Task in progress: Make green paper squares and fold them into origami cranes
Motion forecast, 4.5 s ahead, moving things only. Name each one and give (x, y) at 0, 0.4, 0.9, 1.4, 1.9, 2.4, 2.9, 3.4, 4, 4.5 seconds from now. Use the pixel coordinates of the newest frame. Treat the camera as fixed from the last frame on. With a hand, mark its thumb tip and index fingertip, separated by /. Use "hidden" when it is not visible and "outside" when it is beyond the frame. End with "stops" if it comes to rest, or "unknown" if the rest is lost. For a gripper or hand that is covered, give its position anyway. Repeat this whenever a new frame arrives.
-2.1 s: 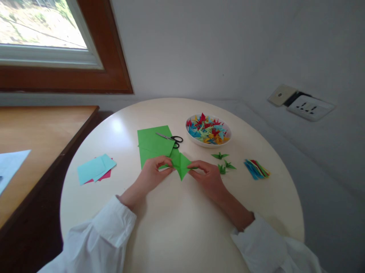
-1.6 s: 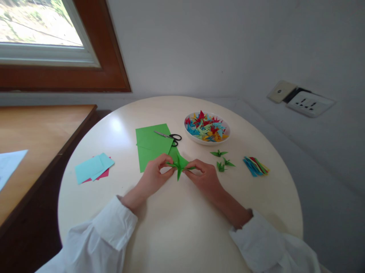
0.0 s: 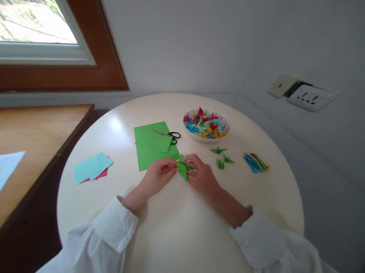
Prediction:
green origami crane: (182, 167) (182, 164) (180, 162) stops
right hand: (183, 170)/(182, 163) (184, 172)/(178, 158) (179, 170)/(177, 154) (180, 168)/(178, 153) (180, 167)/(180, 154) (180, 166)/(180, 155) (180, 165)/(180, 155) stops

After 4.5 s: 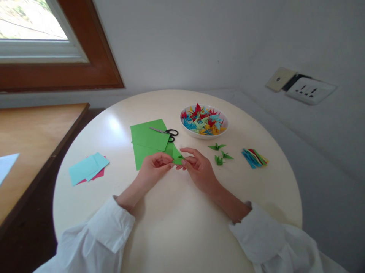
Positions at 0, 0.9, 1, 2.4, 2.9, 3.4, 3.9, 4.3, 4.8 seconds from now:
left hand: (178, 164)/(172, 163) (177, 164)/(170, 162) (179, 165)/(172, 161) (179, 164)/(174, 167) (180, 165)/(173, 171) stops
right hand: (179, 160)/(180, 152) (180, 161)/(179, 152) (179, 162)/(178, 153) (180, 163)/(181, 152) (178, 163)/(179, 155) (177, 165)/(180, 169) (177, 163)/(181, 169) (178, 162)/(183, 168) (179, 161)/(184, 167)

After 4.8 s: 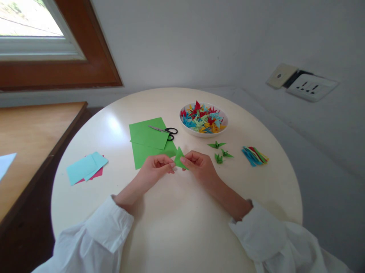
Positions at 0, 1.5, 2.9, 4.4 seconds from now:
green origami crane: (179, 159) (177, 165) stops

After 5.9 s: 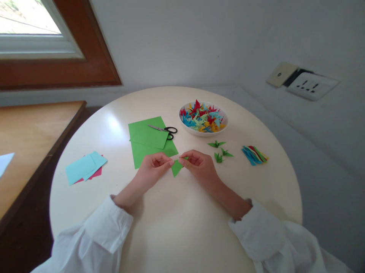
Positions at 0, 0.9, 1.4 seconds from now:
right hand: (178, 160)/(180, 160) (178, 159)/(182, 166) (177, 161)/(181, 170)

